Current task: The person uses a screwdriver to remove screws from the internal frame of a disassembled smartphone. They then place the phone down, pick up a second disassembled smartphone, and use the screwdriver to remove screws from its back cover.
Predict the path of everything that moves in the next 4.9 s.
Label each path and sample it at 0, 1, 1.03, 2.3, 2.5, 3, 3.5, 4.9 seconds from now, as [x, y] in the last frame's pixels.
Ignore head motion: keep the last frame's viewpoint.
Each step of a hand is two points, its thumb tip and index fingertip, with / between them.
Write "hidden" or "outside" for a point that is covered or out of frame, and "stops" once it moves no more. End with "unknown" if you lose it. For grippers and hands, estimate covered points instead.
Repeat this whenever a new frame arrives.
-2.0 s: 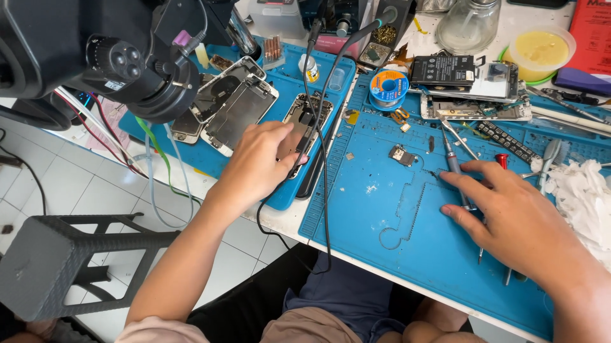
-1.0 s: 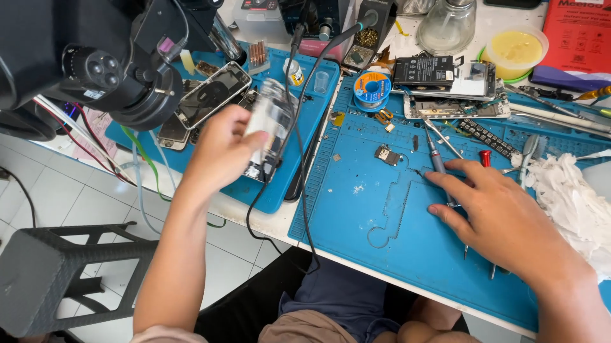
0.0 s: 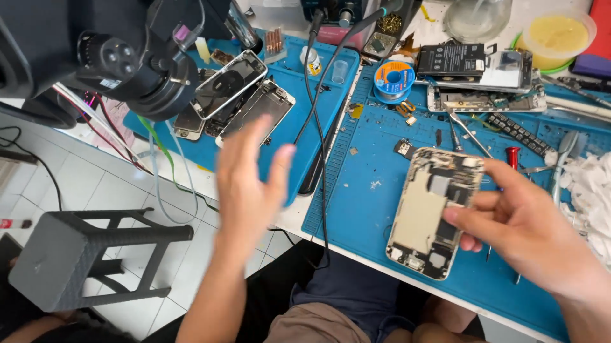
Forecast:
gold phone body with exposed internals: [434, 212] [415, 211] [415, 211] [415, 209] [416, 209] [416, 209] [416, 210] [436, 207]
white phone screen assembly with metal backing: [258, 113] [297, 125] [297, 124] [311, 121] [310, 117] [278, 115] [261, 127] [274, 121]
left hand: [287, 148]/[268, 119] [312, 163]/[276, 139] [307, 160]/[276, 138] [318, 145]/[315, 120] [318, 139]/[317, 120] [291, 136]/[283, 115] [333, 91]/[310, 116] [244, 105]/[250, 102]
right hand: [449, 215]/[464, 164] [424, 216]/[424, 177] [424, 217]/[424, 177] [420, 218]/[421, 178] [419, 216]/[420, 179] [419, 216]/[422, 178] [419, 218]/[419, 180] [451, 215]/[449, 180]

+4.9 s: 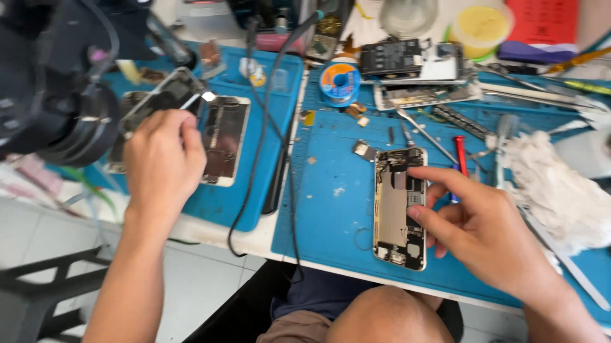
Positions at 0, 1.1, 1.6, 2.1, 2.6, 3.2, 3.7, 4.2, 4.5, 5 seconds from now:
gold phone body with exposed internals: [400, 208] [395, 199] [389, 200] [394, 206] [390, 206] [396, 181] [412, 175] stops
left hand: [184, 129]/[191, 124] [389, 205]/[406, 191] [378, 166]/[386, 175] [386, 171]/[371, 181] [376, 184]/[393, 179] [371, 155]/[384, 146] [400, 229]/[414, 215] [389, 220]/[395, 223] [392, 218]/[401, 221] [390, 211]/[405, 220]
right hand: [415, 213]/[407, 178] [393, 236]/[404, 221] [397, 239]/[399, 232] [407, 245]/[407, 238] [399, 253]/[405, 240] [431, 240]/[437, 208] [441, 243]/[452, 213] [433, 249]/[447, 219] [439, 243]/[449, 215] [441, 246]/[451, 216]

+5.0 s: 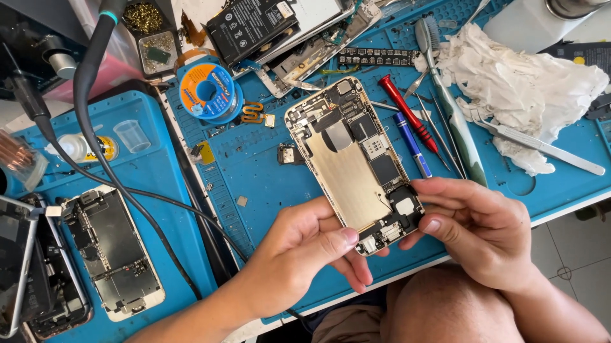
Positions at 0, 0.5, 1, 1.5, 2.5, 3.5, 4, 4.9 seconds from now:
gold phone body with exposed internals: [354, 166] [355, 168] [356, 203] [356, 203] [354, 207] [363, 170] [387, 188] [359, 201]
left hand: [355, 237]/[376, 227] [368, 248]/[383, 242] [373, 254]/[385, 231] [379, 259]/[391, 239] [384, 267]/[395, 230] [337, 216]/[322, 165] [367, 239]/[354, 199] [323, 216]/[325, 199]
right hand: [428, 226]/[419, 184] [424, 222]/[423, 190] [427, 228]/[432, 212] [422, 227]/[429, 214] [411, 231]/[410, 218] [413, 223]/[419, 181] [451, 249]/[395, 219] [417, 228]/[381, 201]

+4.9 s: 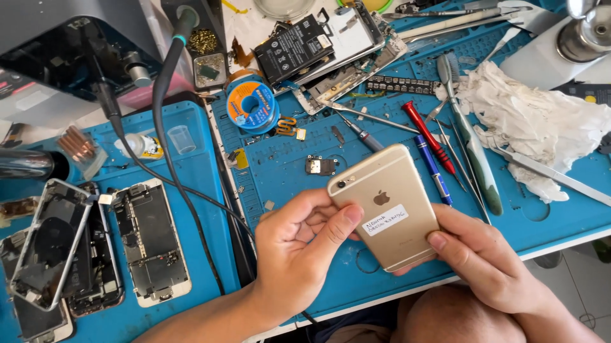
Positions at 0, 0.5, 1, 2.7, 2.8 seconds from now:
gold phone body with exposed internals: [385, 208] [380, 212] [376, 218] [452, 189] [433, 178]
left hand: [354, 215]/[355, 202] [338, 218]/[346, 219] [320, 210]/[337, 211] [353, 221]/[376, 156] [363, 225]/[391, 174]
right hand: [436, 237]/[403, 212] [430, 236]/[399, 207] [431, 241]/[404, 207] [436, 229]/[435, 178] [431, 244]/[430, 183]

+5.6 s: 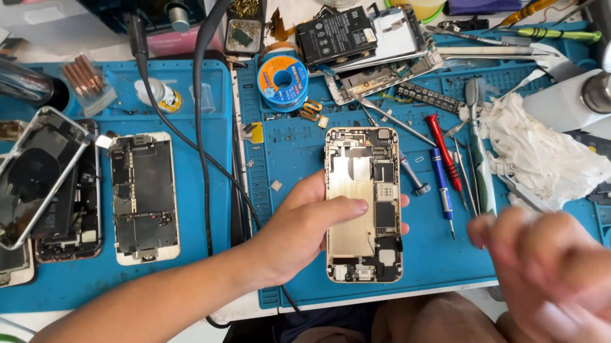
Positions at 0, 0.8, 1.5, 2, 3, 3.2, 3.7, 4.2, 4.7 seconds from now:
gold phone body with exposed internals: [363, 205] [369, 217] [361, 171] [400, 218] [341, 170] [336, 175] [331, 165] stops
grey precision screwdriver: [405, 164] [405, 164] [423, 142] [556, 140] [448, 174] [433, 182] [446, 172] [420, 189] [420, 193]
left hand: [367, 205]/[390, 175] [393, 225]/[404, 210] [356, 182]/[340, 118] [396, 218]/[392, 195] [358, 188]/[385, 159] [363, 189]/[381, 150] [363, 179]/[373, 148] [361, 179]/[373, 150] [360, 182]/[378, 172]
right hand: [558, 289]/[557, 304] [413, 218]/[408, 214] [444, 173]/[443, 160] [562, 189]/[587, 172] [479, 199]/[456, 165] [449, 199]/[431, 162] [448, 181]/[441, 173] [425, 201]/[418, 188] [424, 203]/[415, 189]

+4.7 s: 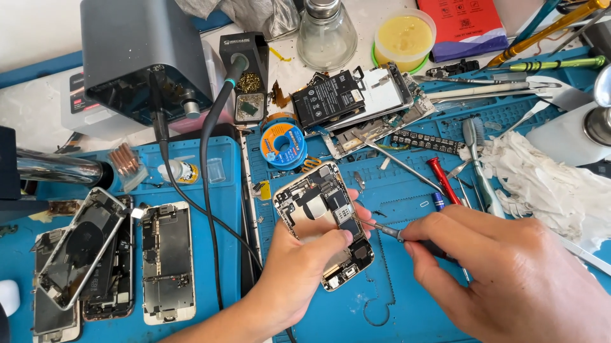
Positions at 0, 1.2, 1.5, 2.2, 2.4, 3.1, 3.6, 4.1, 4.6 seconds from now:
gold phone body with exposed internals: [323, 226] [322, 228] [327, 229] [327, 230] [320, 222] [300, 214] [309, 222] [386, 280] [393, 278]
grey precision screwdriver: [418, 241] [397, 241] [413, 238] [417, 237] [405, 233] [386, 221] [385, 229] [477, 165] [444, 234]
left hand: [352, 235]/[367, 225] [346, 230]/[361, 214] [348, 230]/[359, 209] [349, 232]/[364, 213] [344, 225]/[358, 207] [323, 212]/[336, 188] [329, 222]/[343, 198] [388, 298]/[375, 258] [386, 282]/[388, 243]
right hand: [415, 256]/[406, 241] [379, 267]/[398, 238] [400, 243]/[404, 214] [408, 248]/[388, 219] [399, 256]/[386, 232] [392, 236]/[384, 224] [389, 242]/[403, 238] [497, 162]/[488, 216] [428, 262]/[435, 245]

